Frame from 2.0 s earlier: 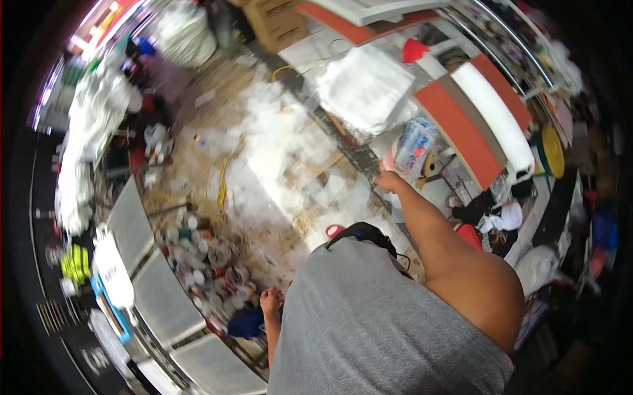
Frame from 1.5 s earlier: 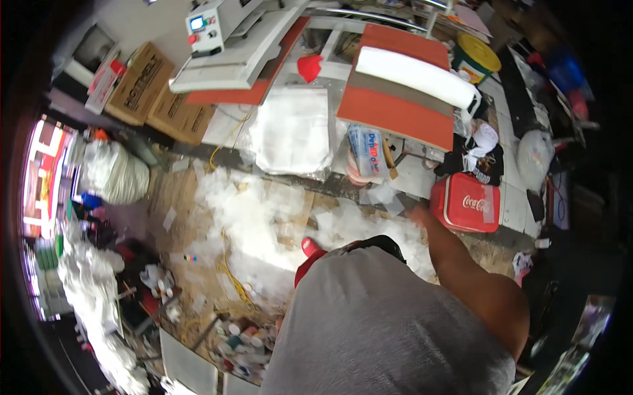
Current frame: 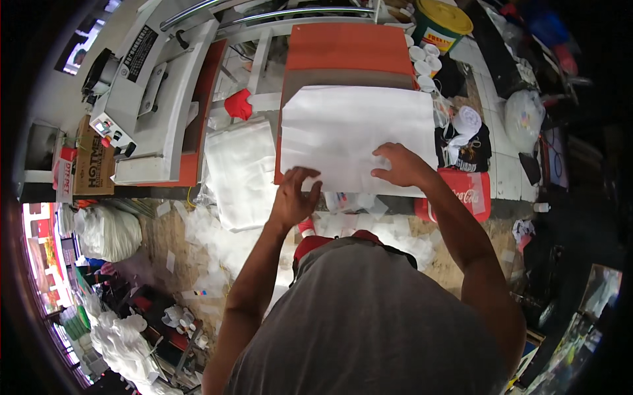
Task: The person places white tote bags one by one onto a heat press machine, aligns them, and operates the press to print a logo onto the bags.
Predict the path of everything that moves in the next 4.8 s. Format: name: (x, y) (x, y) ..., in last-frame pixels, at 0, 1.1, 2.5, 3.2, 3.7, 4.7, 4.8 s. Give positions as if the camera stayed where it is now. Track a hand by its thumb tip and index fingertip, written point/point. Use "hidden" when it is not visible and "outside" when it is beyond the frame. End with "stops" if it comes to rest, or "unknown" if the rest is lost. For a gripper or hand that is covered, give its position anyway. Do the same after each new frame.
white tote bag: (356, 136) (370, 118) (354, 134) (352, 130) (354, 123) (352, 133) (353, 133)
left hand: (318, 185)/(317, 174) (332, 68)/(335, 52) (324, 181)/(336, 163) (312, 174)/(312, 167) (290, 147)/(286, 144) (284, 148)/(279, 151) (282, 147)/(277, 147)
right hand: (375, 173)/(376, 154) (418, 80)/(412, 62) (395, 175)/(411, 148) (408, 179)/(398, 165) (422, 138)/(423, 134) (424, 132)/(428, 139) (423, 131)/(427, 138)

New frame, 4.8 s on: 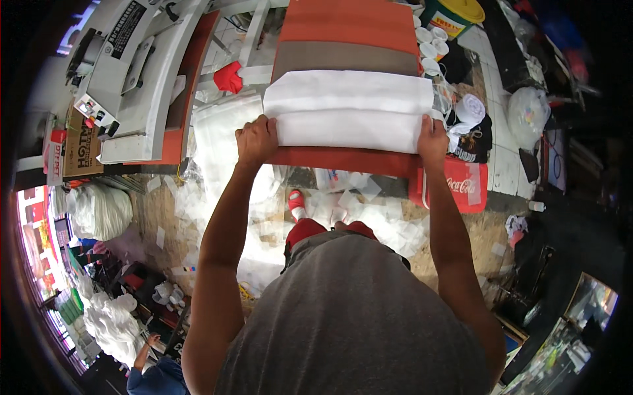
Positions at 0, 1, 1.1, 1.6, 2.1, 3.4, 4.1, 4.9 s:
white tote bag: (348, 112) (349, 107) (348, 107) (350, 107) (349, 107) (355, 98) (348, 82) (352, 81)
left hand: (271, 123)/(266, 123) (344, 145)/(341, 110) (338, 141)/(334, 107) (298, 130)/(299, 105) (276, 116)/(275, 104) (277, 127)/(291, 102) (274, 79)/(256, 71) (365, 86)/(365, 66)
right hand: (425, 115)/(429, 123) (351, 146)/(354, 110) (358, 147)/(364, 109) (400, 136)/(398, 111) (403, 136)/(400, 111) (429, 129)/(424, 109) (425, 73)/(432, 80) (377, 84)/(384, 64)

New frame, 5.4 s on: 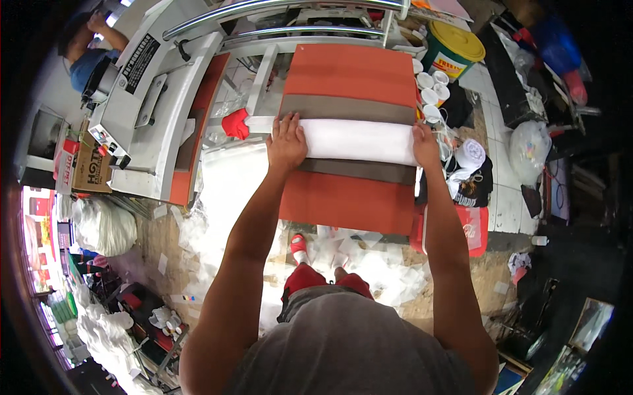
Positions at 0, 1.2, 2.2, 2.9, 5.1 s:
white tote bag: (354, 140) (367, 138) (371, 137) (366, 136) (402, 138)
white heat press head with control panel: (143, 105) (143, 105) (143, 105) (143, 105) (320, 117)
left hand: (299, 129)/(295, 115) (305, 131)/(291, 110) (328, 138)/(308, 118) (299, 142)/(284, 117) (323, 168)/(312, 173)
right hand: (416, 127)/(417, 123) (439, 130)/(441, 136) (440, 130)/(443, 137) (445, 131)/(450, 136) (433, 123)/(437, 131)

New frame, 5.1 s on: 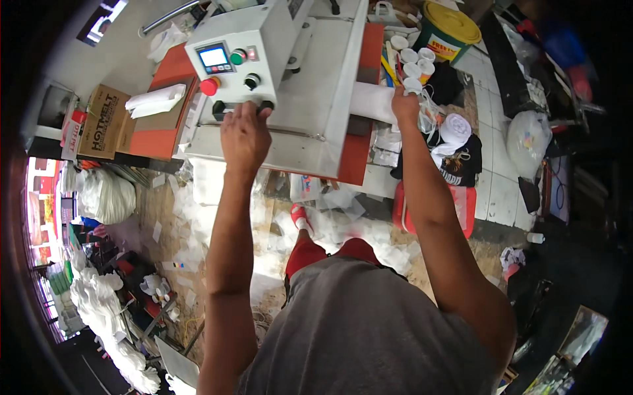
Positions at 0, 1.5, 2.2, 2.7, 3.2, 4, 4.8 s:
white tote bag: (156, 101) (156, 101) (156, 101) (154, 99) (171, 93) (158, 122) (166, 117)
white heat press head with control panel: (277, 74) (291, 73) (311, 60) stops
left hand: (265, 109)/(255, 114) (290, 145)/(284, 119) (244, 318)/(243, 316) (223, 285)/(222, 284) (186, 272)/(186, 273) (133, 137)/(146, 130) (149, 131)/(156, 127)
right hand: (399, 85)/(409, 96) (399, 94)/(408, 92) (336, 204)/(339, 203) (175, 119)/(167, 103) (182, 86)/(181, 77) (163, 141)/(175, 124) (177, 122)/(182, 110)

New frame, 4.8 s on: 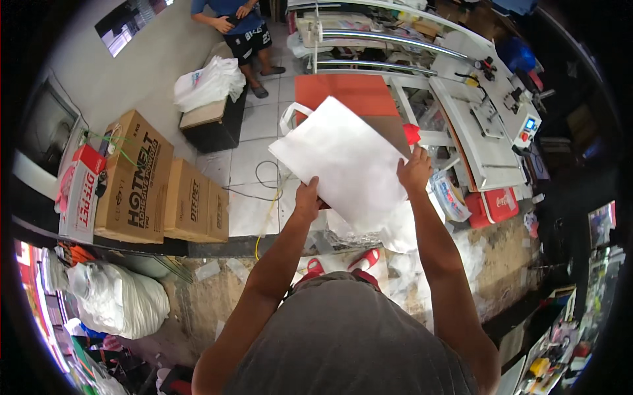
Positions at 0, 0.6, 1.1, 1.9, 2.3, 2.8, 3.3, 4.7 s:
white tote bag: (343, 161) (339, 99) (347, 157) (344, 175) (346, 171) (347, 167) (348, 166) (349, 162)
left hand: (317, 179)/(317, 176) (358, 76)/(349, 53) (359, 190)/(368, 177) (323, 217)/(332, 204) (308, 203)/(310, 196) (287, 177)/(284, 175) (334, 175)/(336, 158) (316, 193)/(320, 163)
right hand: (399, 162)/(414, 149) (418, 160)/(433, 140) (399, 194)/(393, 172) (386, 218)/(377, 207) (395, 212)/(392, 204) (404, 171)/(410, 170) (404, 165)/(414, 169) (401, 192)/(391, 173)

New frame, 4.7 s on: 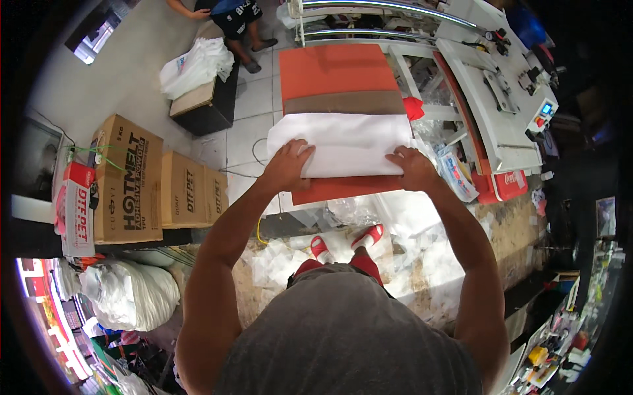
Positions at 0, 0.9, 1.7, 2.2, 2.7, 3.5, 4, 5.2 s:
white tote bag: (343, 144) (347, 126) (343, 129) (342, 130) (333, 132) (329, 124) (393, 69) (391, 151)
left hand: (308, 181)/(311, 148) (288, 111)/(274, 104) (328, 124)/(329, 111) (309, 127)/(308, 108) (279, 122)/(276, 131) (283, 106)/(279, 108) (385, 43)/(389, 31) (340, 226)/(350, 203)
right hand: (401, 177)/(391, 156) (402, 111)/(415, 114) (361, 127)/(365, 108) (376, 126)/(378, 111) (379, 127)/(381, 109) (377, 126)/(381, 109) (389, 100)/(409, 43) (429, 93)/(425, 87)

